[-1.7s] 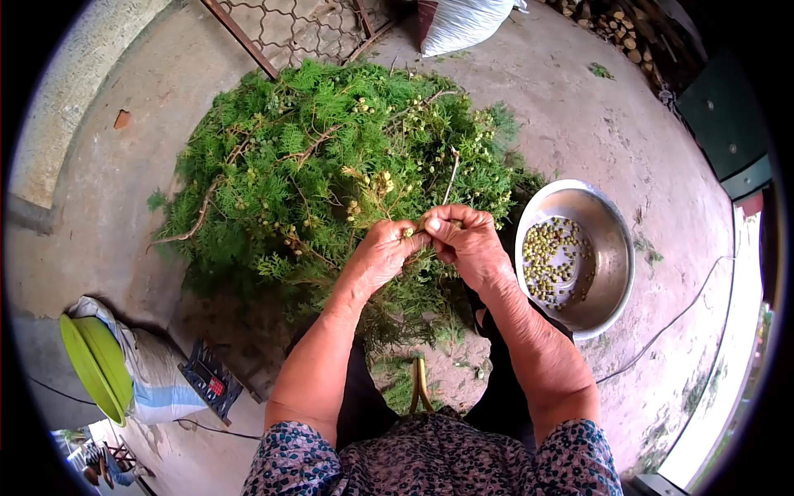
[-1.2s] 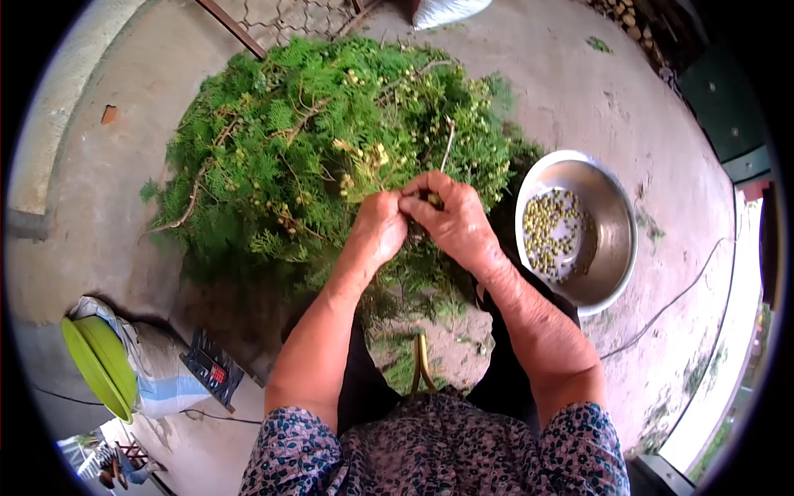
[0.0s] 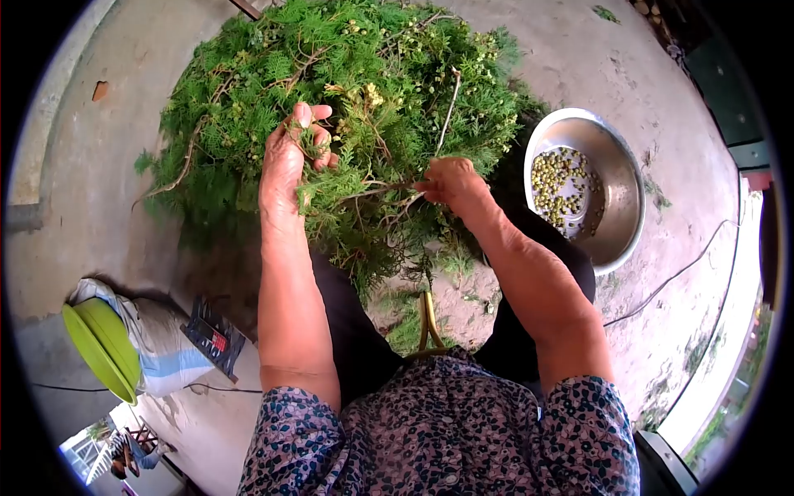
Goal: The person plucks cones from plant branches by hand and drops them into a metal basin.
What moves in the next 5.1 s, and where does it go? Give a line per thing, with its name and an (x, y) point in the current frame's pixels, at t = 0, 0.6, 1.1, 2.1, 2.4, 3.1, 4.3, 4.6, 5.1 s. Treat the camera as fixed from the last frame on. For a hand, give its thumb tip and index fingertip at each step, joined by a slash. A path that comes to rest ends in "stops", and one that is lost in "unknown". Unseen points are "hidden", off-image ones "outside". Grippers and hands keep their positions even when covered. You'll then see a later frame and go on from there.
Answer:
forked cypress branch with cones: (376, 191) (341, 180) (342, 189) (375, 194) (372, 190) (367, 199) (368, 195) (372, 193) (336, 215)
left hand: (304, 103)/(328, 114) (271, 141)/(251, 123) (368, 145)/(367, 140) (366, 141)/(368, 151) (369, 136)/(366, 148) (391, 196)/(389, 185) (385, 173)/(385, 174) (384, 163)/(382, 164) (387, 178)/(386, 174)
right hand: (433, 160)/(429, 165) (381, 154)/(378, 155) (373, 182)/(363, 168) (439, 114)/(426, 123) (385, 208)/(382, 201) (403, 194)/(399, 188) (396, 139)/(390, 158) (384, 149)/(385, 156) (487, 140)/(484, 139)

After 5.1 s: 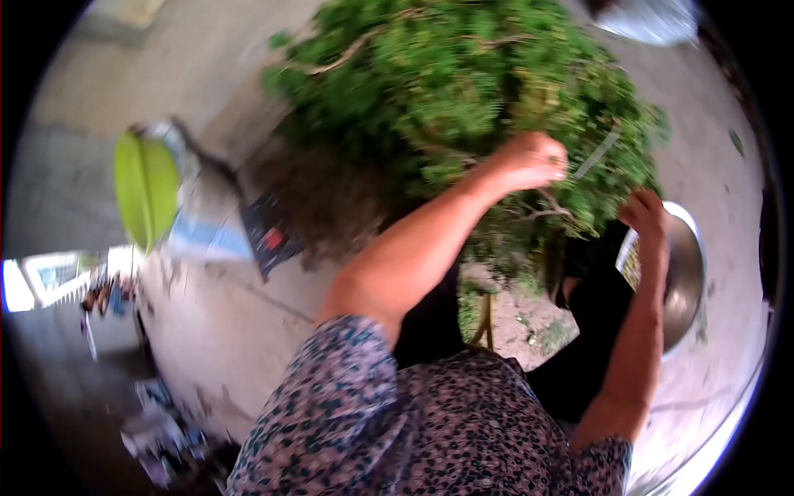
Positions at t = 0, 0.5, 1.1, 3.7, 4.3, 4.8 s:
long sparse cypress branch: hidden hidden hidden (731, 186) (163, 233) (581, 46)
left hand: (563, 179)/(559, 175) (579, 224)/(567, 224) (621, 208)/(608, 211) (556, 241)/(554, 245) (565, 241)/(563, 241) (552, 242)/(554, 240)
right hand: (632, 196)/(628, 194) (647, 229)/(647, 220) (559, 247)/(563, 229) (710, 300)/(709, 299) (249, 269)/(253, 267) (627, 186)/(631, 178)

